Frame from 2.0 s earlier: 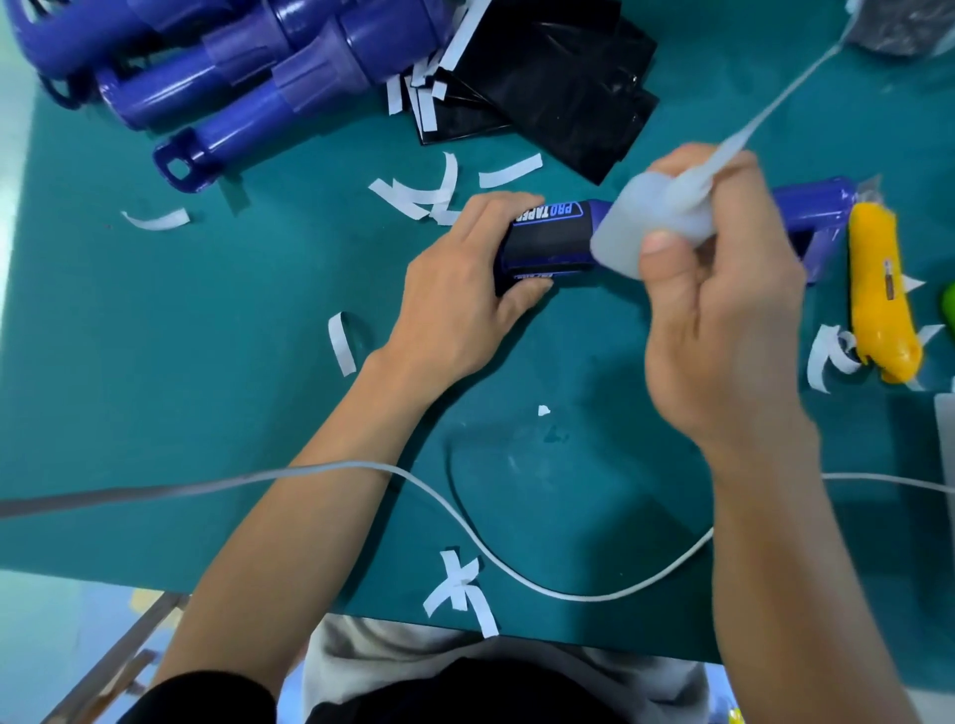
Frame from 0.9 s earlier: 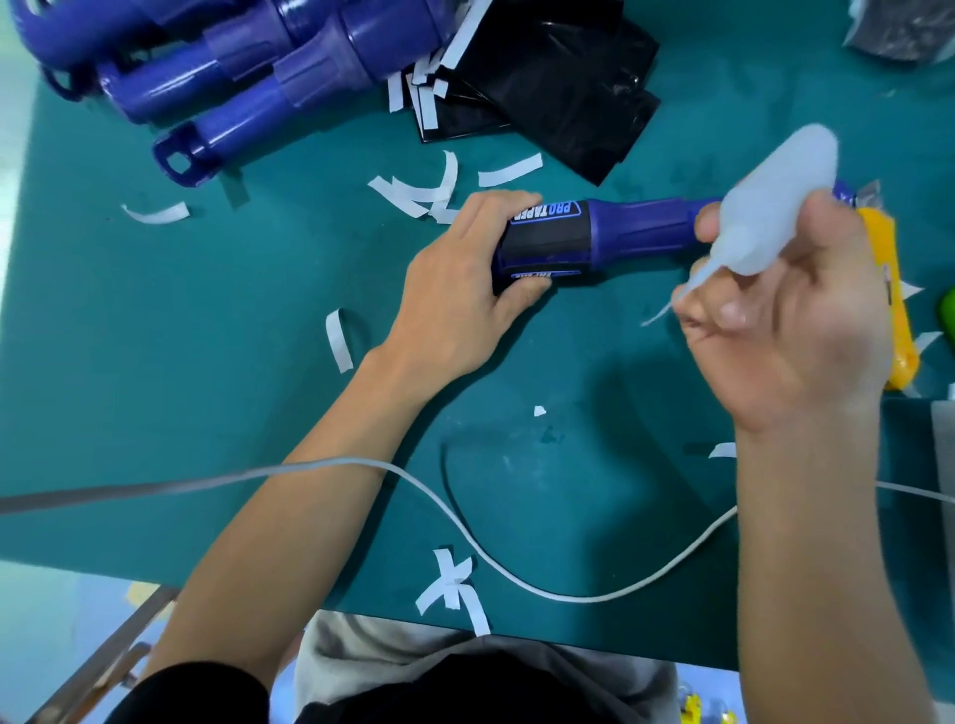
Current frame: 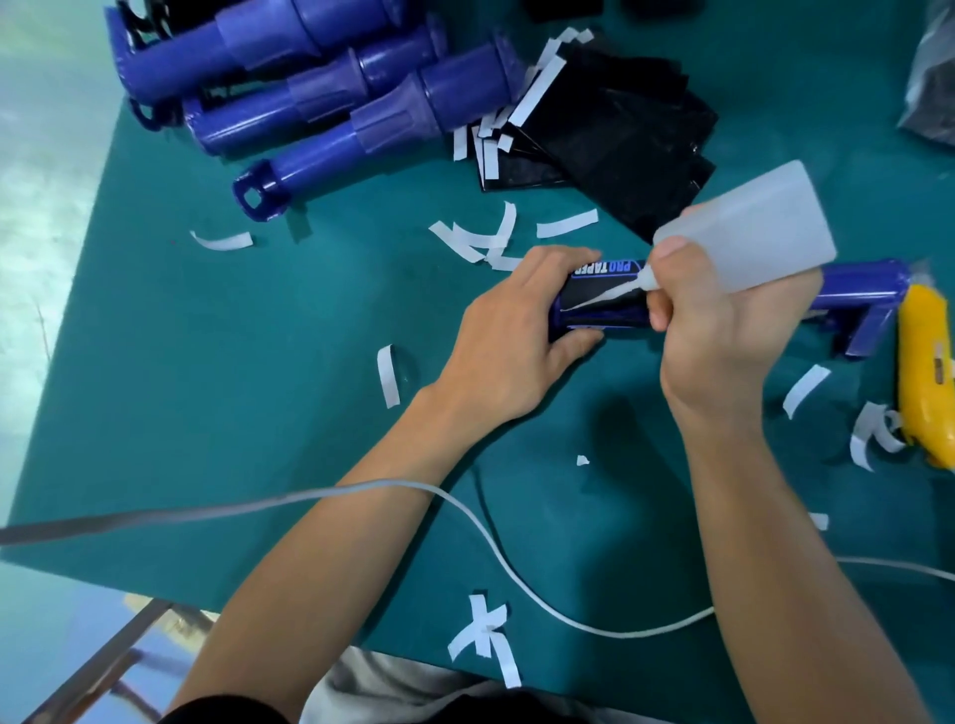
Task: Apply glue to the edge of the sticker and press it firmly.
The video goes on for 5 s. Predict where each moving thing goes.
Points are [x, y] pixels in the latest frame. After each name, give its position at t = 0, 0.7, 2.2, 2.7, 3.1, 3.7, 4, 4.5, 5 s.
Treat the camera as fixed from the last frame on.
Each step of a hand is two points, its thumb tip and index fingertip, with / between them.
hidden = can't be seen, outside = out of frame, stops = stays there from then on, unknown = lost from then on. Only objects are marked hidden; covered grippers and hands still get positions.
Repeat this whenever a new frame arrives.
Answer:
translucent white glue bottle: [746, 231] [743, 229] [749, 229] [745, 232] [748, 230] [746, 229] [747, 229] [755, 225] [764, 219]
right hand: [663, 233]/[678, 240] [661, 236]/[682, 256] [666, 233]/[689, 263] [661, 238]/[683, 267] [664, 233]/[675, 264] [663, 237]/[676, 272] [663, 237]/[681, 269] [669, 233]/[691, 269] [678, 236]/[687, 281]

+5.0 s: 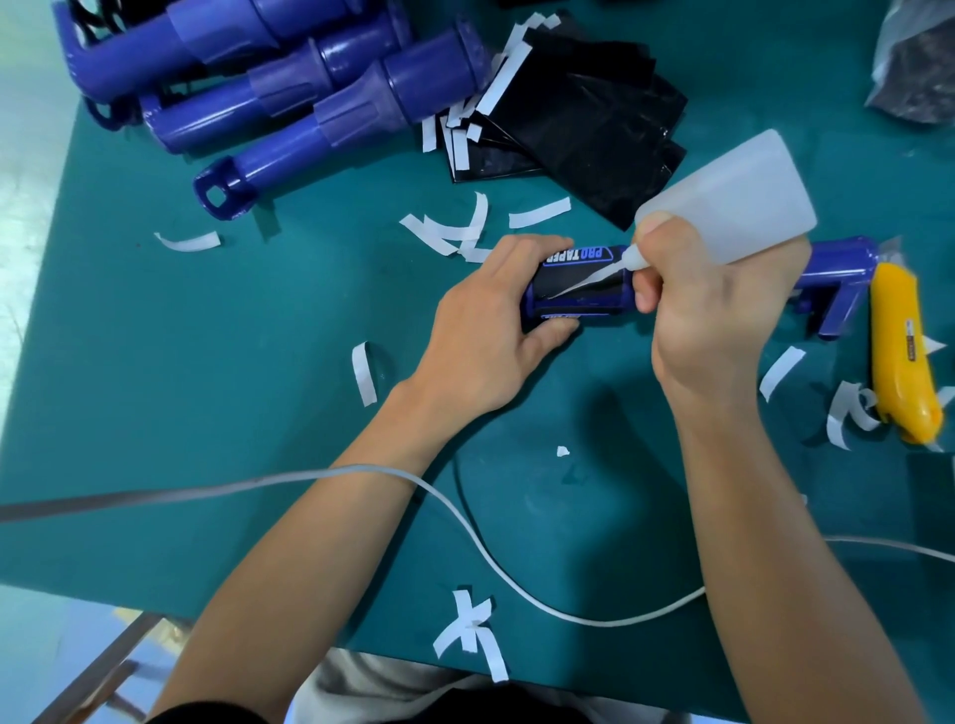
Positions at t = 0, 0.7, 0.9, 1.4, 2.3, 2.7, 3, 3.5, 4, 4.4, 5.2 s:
translucent white glue bottle: [730, 202] [745, 196] [750, 194] [758, 191] [772, 186] [782, 184] [790, 183] [810, 179] [832, 175] [878, 166] hidden
blue air pump with ProTaper sticker: [630, 279] [637, 281] [640, 281] [645, 280] [653, 281] [660, 281] [665, 279] [676, 279] [688, 277] [696, 275] hidden
right hand: [646, 222]/[657, 266] [655, 218]/[683, 240] [658, 216]/[692, 244] [667, 214]/[694, 244] [679, 214]/[697, 237] [683, 211]/[711, 231] [693, 209]/[718, 227] [709, 204]/[730, 222] [727, 202]/[754, 213] [766, 191]/[799, 209] unknown

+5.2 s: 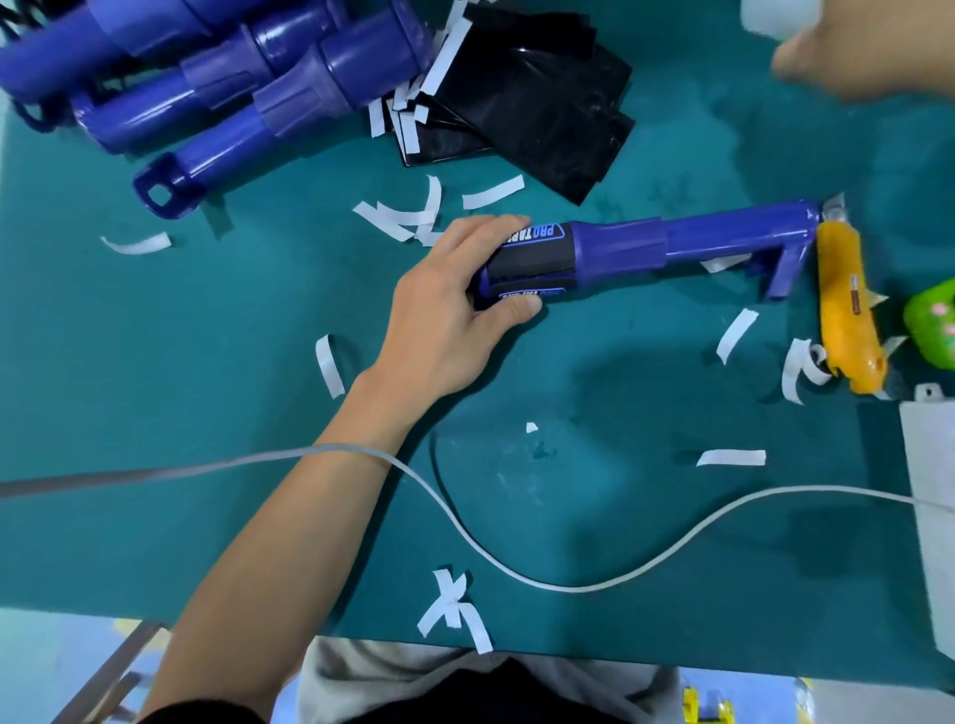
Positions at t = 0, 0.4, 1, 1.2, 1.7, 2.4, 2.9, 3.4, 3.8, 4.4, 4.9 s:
blue air pump with ProTaper sticker: hidden hidden hidden [638, 249] [644, 246] [650, 252] [649, 256] [651, 260] [649, 261] stops

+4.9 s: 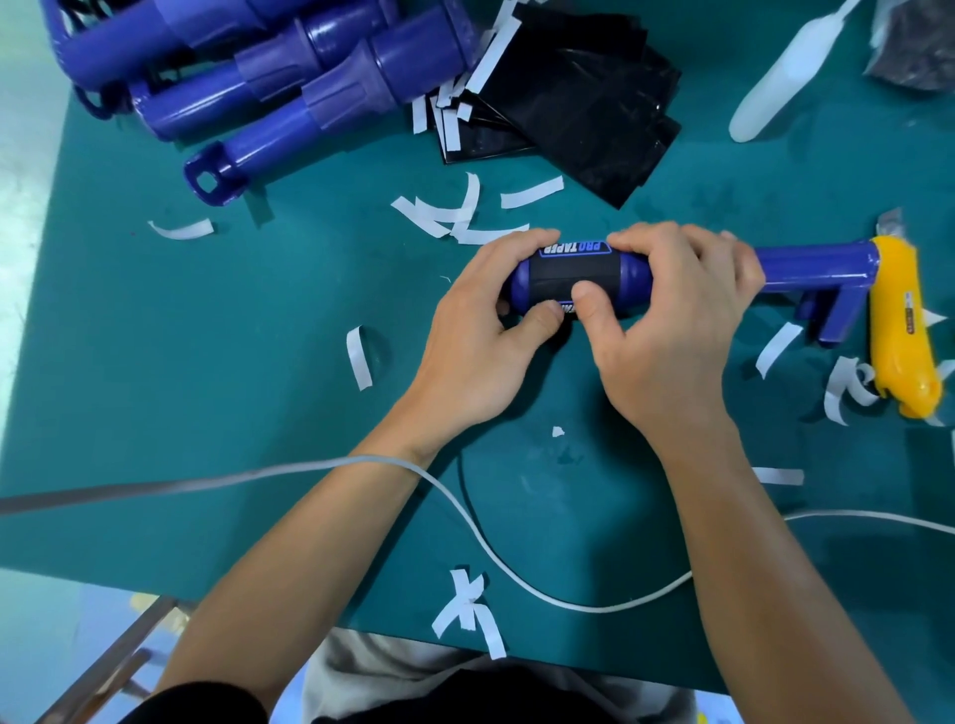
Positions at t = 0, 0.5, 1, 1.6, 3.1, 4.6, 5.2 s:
left hand: [549, 309]/[553, 240] [534, 298]/[550, 246] [540, 317]/[551, 248] [541, 304]/[553, 251] [542, 268]/[553, 248] [545, 300]/[545, 206] [530, 301]/[536, 223]
right hand: [590, 279]/[625, 249] [587, 284]/[624, 255] [589, 287]/[623, 257] [586, 289]/[624, 258] [621, 276]/[619, 261] [698, 281]/[694, 233] [698, 291]/[687, 235]

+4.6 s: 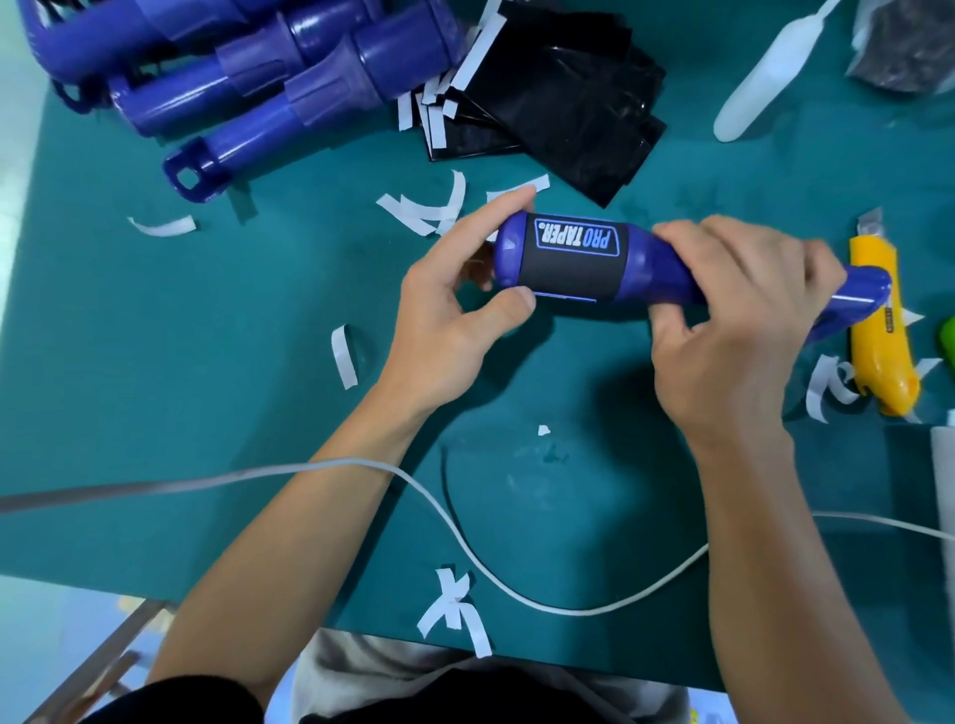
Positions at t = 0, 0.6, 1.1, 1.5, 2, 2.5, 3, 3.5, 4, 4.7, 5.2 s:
blue air pump with ProTaper sticker: [682, 273] [675, 280] [674, 281] [672, 281] [669, 282] [666, 279] [666, 274] [668, 275] [668, 278] [648, 294] [643, 298]
left hand: [528, 299]/[527, 203] [514, 299]/[519, 221] [518, 301]/[517, 224] [509, 311]/[525, 221] [537, 284]/[528, 228] [519, 288]/[522, 230] [518, 288]/[524, 237] [525, 274]/[527, 231] [538, 258]/[534, 246] [495, 245]/[525, 247] [478, 223]/[511, 229]
right hand: [680, 279]/[676, 232] [680, 289]/[668, 233] [683, 290]/[670, 236] [676, 292]/[664, 239] [552, 298]/[599, 231] [568, 280]/[589, 227] [576, 271]/[590, 225] [603, 254]/[597, 220] [588, 253]/[592, 227] [611, 245]/[593, 231] [600, 308]/[638, 269]

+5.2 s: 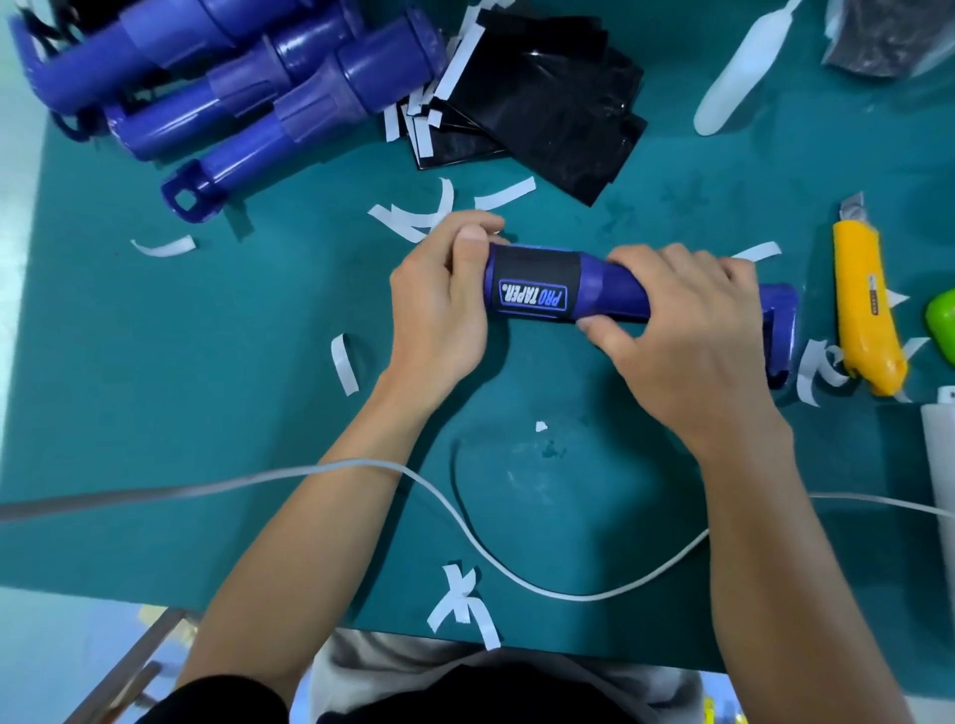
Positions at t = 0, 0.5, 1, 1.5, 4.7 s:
blue air pump with ProTaper sticker: [631, 294] [597, 307] [608, 319] [595, 324] hidden
left hand: [467, 230]/[500, 233] [530, 287]/[518, 206] [508, 250]/[501, 271] [548, 295]/[518, 213] [651, 203]/[716, 154]
right hand: [591, 306]/[626, 266] [560, 312]/[601, 307] [601, 340]/[617, 306] [587, 336]/[600, 323] outside

